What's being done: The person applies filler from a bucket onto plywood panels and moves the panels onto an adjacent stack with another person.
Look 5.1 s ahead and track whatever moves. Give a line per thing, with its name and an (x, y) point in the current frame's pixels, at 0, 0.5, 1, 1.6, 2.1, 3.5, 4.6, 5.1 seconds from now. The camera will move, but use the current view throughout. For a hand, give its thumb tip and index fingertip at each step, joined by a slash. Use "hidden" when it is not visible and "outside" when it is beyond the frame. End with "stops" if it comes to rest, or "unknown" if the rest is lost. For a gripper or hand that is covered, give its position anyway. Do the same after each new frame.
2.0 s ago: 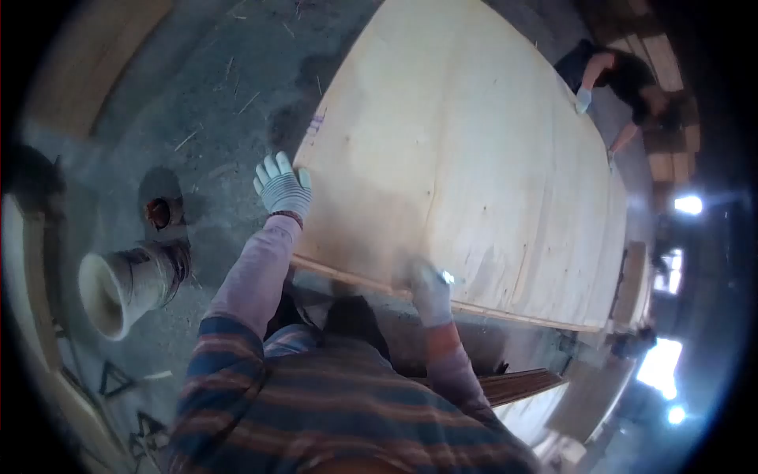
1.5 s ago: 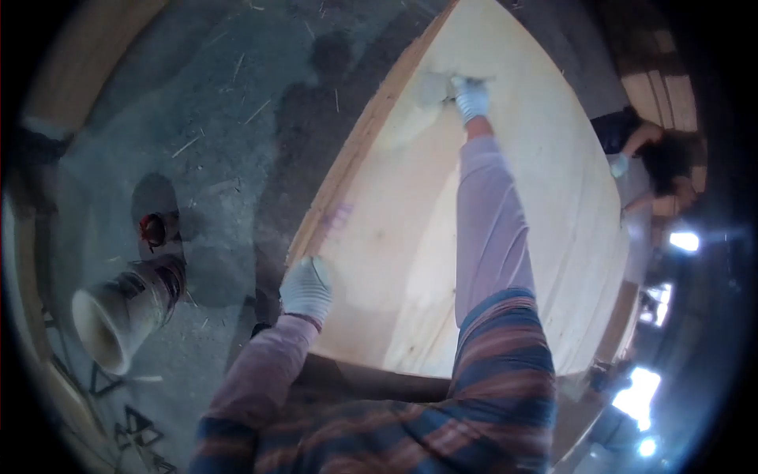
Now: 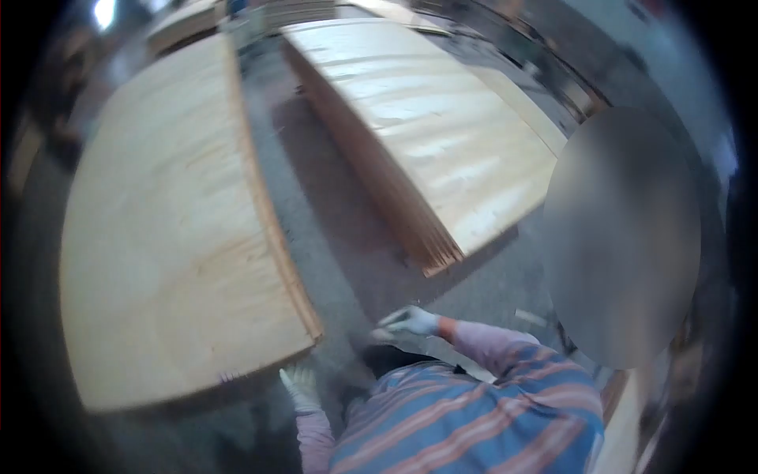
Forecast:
filler scraper: (385, 327) (508, 393) hidden hidden hidden hidden hidden (506, 389)
large plywood panel: (166, 190) (166, 190) (166, 190) (187, 143) (190, 137) (212, 143) (347, 53) (450, 103)
left hand: (284, 372)/(293, 360) (278, 325)/(292, 325) (266, 312)/(278, 312) (357, 253)/(358, 258) (210, 323)/(198, 332) (205, 337)/(198, 351) (528, 36)/(526, 20) (362, 219)/(359, 225)
right hand: (392, 332)/(385, 328) (492, 394)/(496, 390) (492, 302)/(489, 302) (380, 196)/(382, 204) (383, 186)/(386, 200) (394, 210)/(396, 223) (421, 218)/(398, 229) (447, 221)/(433, 218)

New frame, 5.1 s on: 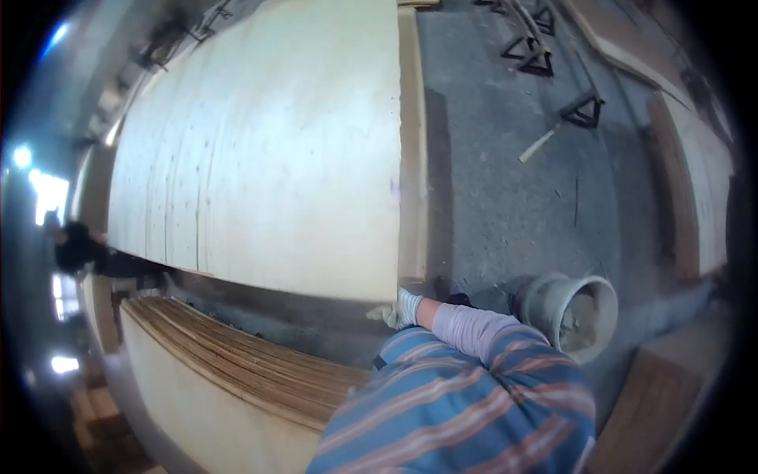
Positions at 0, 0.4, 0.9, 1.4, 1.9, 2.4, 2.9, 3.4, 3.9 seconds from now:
filler scraper: (573, 327) (573, 327) (563, 332) (557, 323) (536, 305) (369, 211) (274, 246) (275, 230) (270, 156)
large plywood panel: (243, 148) (276, 153) stops
left hand: (335, 374)/(340, 370) (356, 311)/(360, 312) (473, 367)/(465, 363) (437, 384)/(428, 384) (303, 296)/(294, 292) (266, 226)/(255, 217) (265, 226)/(256, 215) (224, 218)/(218, 209) (214, 187)/(207, 180)
right hand: (378, 288)/(366, 313) (529, 310)/(525, 314) (556, 330)/(553, 326) (550, 336)/(549, 331) (544, 299)/(544, 292) (373, 217)/(378, 214) (274, 256)/(276, 248) (282, 235)/(283, 228) (274, 161)/(280, 161)

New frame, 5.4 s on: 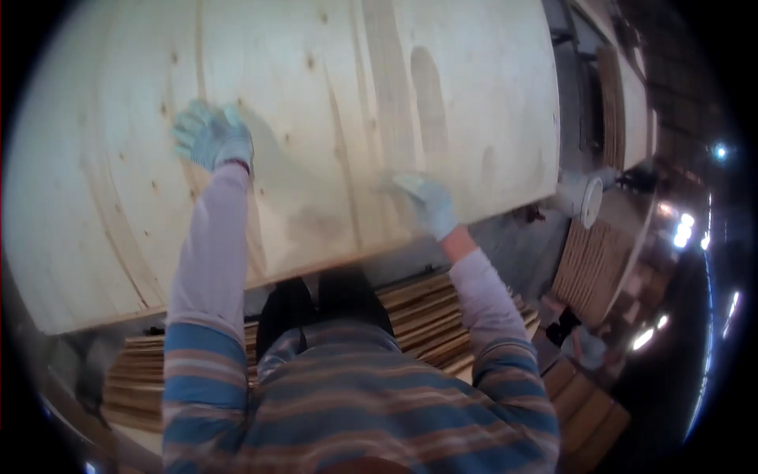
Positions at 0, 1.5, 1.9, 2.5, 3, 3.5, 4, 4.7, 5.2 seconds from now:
filler scraper: (394, 184) (192, 263) (144, 305) (50, 106) (90, 302) (62, 256) (71, 318) (42, 314) hidden
left hand: (226, 111)/(194, 101) (75, 273)/(61, 266) (75, 274)/(62, 268) (38, 254)/(31, 252) (41, 253)/(33, 253) (40, 297)/(34, 295) (43, 298)/(35, 296) (28, 314)/(27, 315) unknown
right hand: (402, 191)/(397, 179) (184, 260)/(194, 253) (146, 311)/(141, 299) (45, 100)/(53, 92) (94, 307)/(86, 296) (58, 256)/(62, 247) (73, 322)/(70, 314) (44, 319)/(42, 313) unknown

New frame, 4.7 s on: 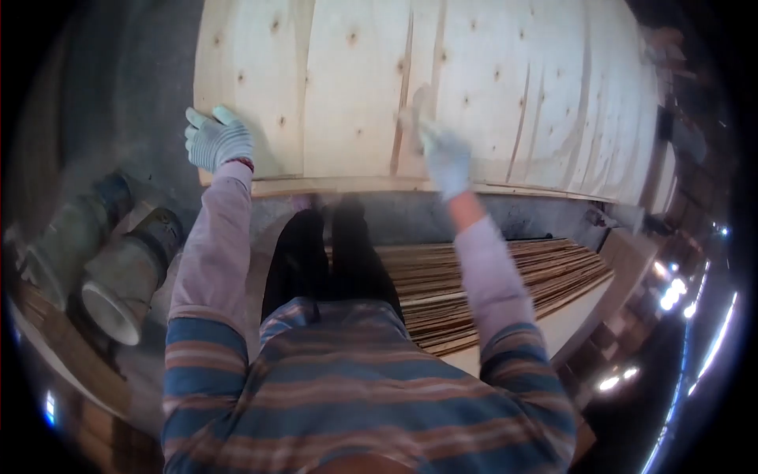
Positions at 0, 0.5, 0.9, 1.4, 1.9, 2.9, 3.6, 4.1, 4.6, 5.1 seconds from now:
filler scraper: (418, 124) outside outside (234, 186) (312, 450) (321, 400) (437, 411) (496, 368) (502, 363) (564, 319)
left hand: (217, 109)/(189, 115) (199, 64)/(199, 76) (196, 64)/(199, 78) (205, 73)/(214, 77) (315, 332)/(333, 323) (399, 391)/(407, 394) (512, 358)/(517, 358) (511, 355)/(518, 355) (555, 327)/(556, 330) (558, 325)/(557, 330)
right hand: (421, 135)/(419, 121) outside outside (245, 199)/(249, 184) (314, 452)/(323, 447) (323, 400)/(324, 399) (439, 415)/(435, 414) (495, 368)/(495, 369) (502, 367)/(498, 366) (567, 316)/(562, 322)

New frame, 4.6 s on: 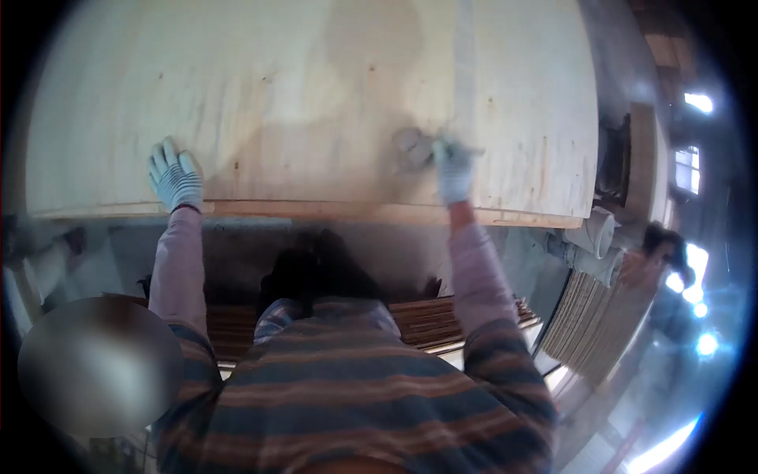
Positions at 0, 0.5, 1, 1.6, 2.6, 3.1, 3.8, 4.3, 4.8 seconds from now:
filler scraper: (431, 149) (187, 198) outside (85, 179) (27, 214) hidden hidden hidden hidden
left hand: (186, 152)/(171, 137) (172, 157)/(162, 136) (60, 145)/(54, 138) (59, 139)/(52, 137) (22, 194)/(20, 193) (22, 176)/(26, 172) (28, 175)/(34, 173) (26, 186)/(30, 187) (19, 189)/(21, 193)
right hand: (438, 142)/(435, 136) (194, 218)/(193, 192) outside (87, 182)/(84, 172) (27, 224)/(29, 212) unknown

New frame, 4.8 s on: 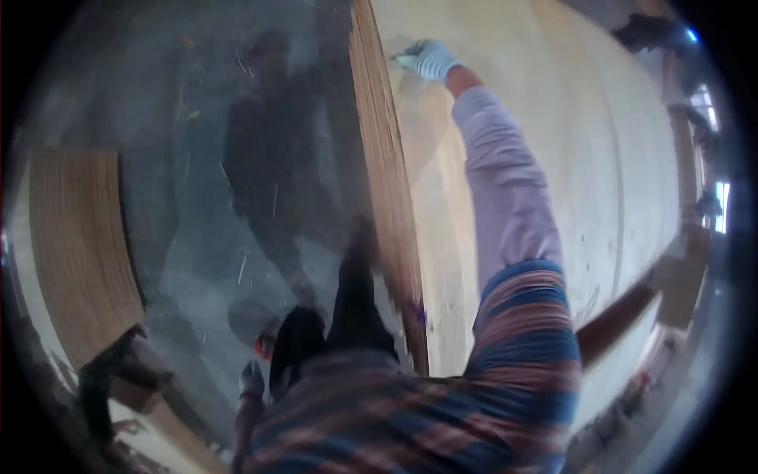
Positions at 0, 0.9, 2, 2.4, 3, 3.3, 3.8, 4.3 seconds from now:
filler scraper: (406, 58) (466, 349) hidden hidden hidden hidden hidden outside
large plywood panel: (574, 166) (574, 166) (606, 331) (607, 294) (608, 303) (588, 294) (649, 390) outside
left hand: (254, 360)/(253, 360) (280, 341)/(276, 337) (436, 322)/(426, 320) (446, 349)/(437, 345) (456, 296)/(444, 284) (429, 258)/(421, 246) (574, 463)/(579, 451) outside
right hand: (403, 63)/(404, 60) (458, 361)/(461, 349) (384, 456)/(386, 453) (471, 391)/(463, 380) (482, 433)/(471, 429) (470, 426)/(459, 421) (474, 414)/(461, 400) (463, 442)/(465, 427)

